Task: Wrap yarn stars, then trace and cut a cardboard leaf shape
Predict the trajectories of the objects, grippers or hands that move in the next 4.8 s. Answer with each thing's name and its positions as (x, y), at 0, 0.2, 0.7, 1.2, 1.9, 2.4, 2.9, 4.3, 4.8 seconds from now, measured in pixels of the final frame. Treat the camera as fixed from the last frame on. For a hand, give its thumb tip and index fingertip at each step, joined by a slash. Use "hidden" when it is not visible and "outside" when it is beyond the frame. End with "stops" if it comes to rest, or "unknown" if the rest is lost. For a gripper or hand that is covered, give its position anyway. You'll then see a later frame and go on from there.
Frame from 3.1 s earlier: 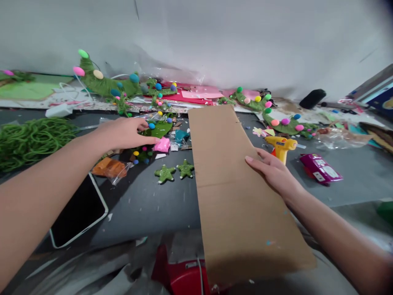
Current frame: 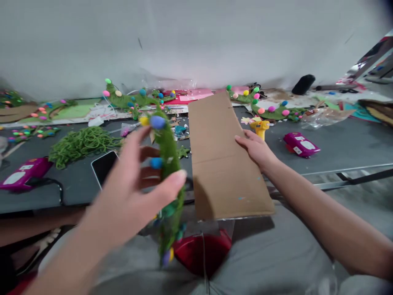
long brown cardboard sheet: (221, 156) (210, 150) (198, 153) (197, 153) (200, 153) (202, 142) (217, 132) (219, 158) (223, 148)
green yarn crescent ornament with pom-poms and hanging stars: hidden (199, 159) (208, 153) (205, 163) (207, 162) (213, 139) (224, 135) (230, 162) (235, 159)
right hand: (232, 137)/(233, 133) (216, 145)/(218, 141) (213, 140)/(211, 142) (212, 146)/(214, 141) (214, 144)/(213, 141) (222, 129)/(222, 131) (229, 128)/(228, 129) (234, 143)/(232, 138) (239, 142)/(241, 134)

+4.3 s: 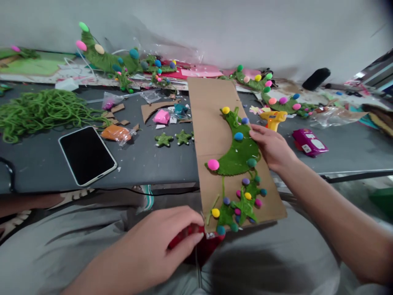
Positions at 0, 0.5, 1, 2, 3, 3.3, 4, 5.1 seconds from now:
long brown cardboard sheet: (225, 147) (233, 136) (242, 133) (263, 127) (265, 116) (262, 121) (220, 153) (171, 147)
green yarn crescent ornament with pom-poms and hanging stars: (239, 153) (247, 151) (255, 147) (279, 144) (280, 139) (276, 143) (234, 163) (180, 165)
left hand: (198, 232)/(202, 233) (212, 216)/(202, 214) (184, 213)/(186, 223) (217, 197)/(228, 180) (198, 193)/(200, 202) (177, 204)/(183, 214) (184, 166)/(183, 152) unknown
right hand: (246, 132)/(245, 125) (255, 131)/(257, 122) (265, 128)/(266, 118) (298, 122)/(299, 108) (297, 118)/(297, 105) (293, 120)/(294, 107) (246, 138)/(247, 130) (192, 127)/(198, 125)

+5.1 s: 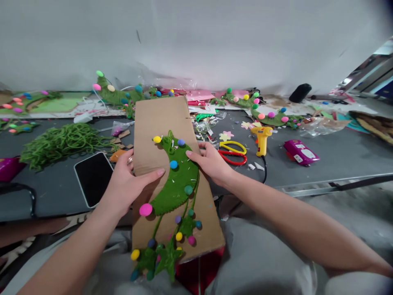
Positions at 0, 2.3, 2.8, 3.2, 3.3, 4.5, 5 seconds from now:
long brown cardboard sheet: (171, 168) (199, 164) (198, 160) (198, 156) (198, 156) (197, 154) (199, 158)
green yarn crescent ornament with pom-poms and hanging stars: (178, 184) (212, 177) (210, 168) (206, 167) (206, 168) (208, 196) (207, 195)
yellow pencil with purple dots: hidden (251, 135) (231, 162) (224, 158) (221, 160) (223, 179) (223, 181)
right hand: (188, 149)/(193, 147) (240, 152)/(257, 164) (222, 169)/(216, 153) (217, 165)/(210, 153) (214, 166)/(208, 153) (217, 193)/(209, 174) (216, 192)/(208, 174)

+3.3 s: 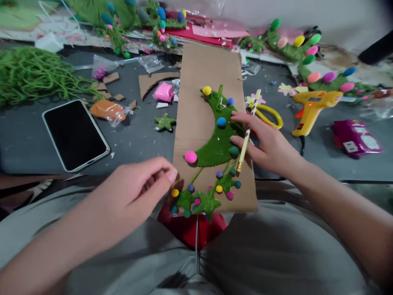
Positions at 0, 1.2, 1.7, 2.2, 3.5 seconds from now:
green yarn crescent ornament with pom-poms and hanging stars: (221, 141) (219, 178) (218, 177) (220, 174) (220, 174)
yellow pencil with purple dots: (248, 133) (248, 161) (247, 164) (245, 160) (234, 94)
left hand: (173, 179)/(170, 187) (179, 187)/(185, 187) (206, 211)/(193, 185) unknown
right hand: (234, 140)/(229, 120) (233, 177)/(227, 151) (232, 176)/(226, 151) (231, 173)/(227, 149) (214, 96)/(221, 95)

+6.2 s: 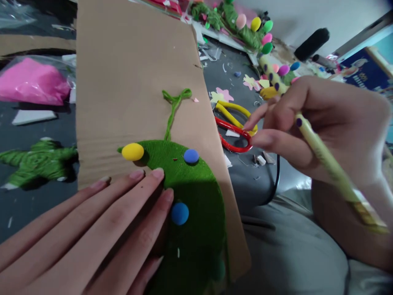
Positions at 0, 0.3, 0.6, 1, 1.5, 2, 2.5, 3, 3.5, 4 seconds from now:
yellow pencil with purple dots: hidden (296, 118) hidden hidden hidden hidden hidden (269, 69) (275, 69) (279, 68)

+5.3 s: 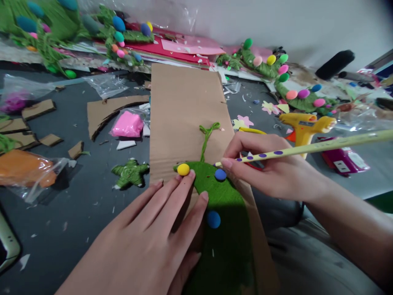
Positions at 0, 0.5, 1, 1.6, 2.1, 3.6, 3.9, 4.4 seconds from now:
yellow pencil with purple dots: (307, 148) (308, 142) (315, 151) (339, 156) (346, 150) (370, 159) (391, 180) outside
left hand: (195, 242)/(207, 199) (196, 245)/(206, 200) (194, 241)/(206, 198) (211, 252)/(214, 201) (218, 239)/(230, 208) (227, 246)/(233, 205) (228, 248)/(238, 209) (228, 250)/(240, 208)
right hand: (223, 169)/(226, 168) (227, 169)/(231, 168) (235, 171)/(240, 172) (236, 173)/(241, 176) (238, 175)/(243, 176) (251, 190)/(254, 190) (256, 197)/(250, 196) (265, 217)/(258, 218)

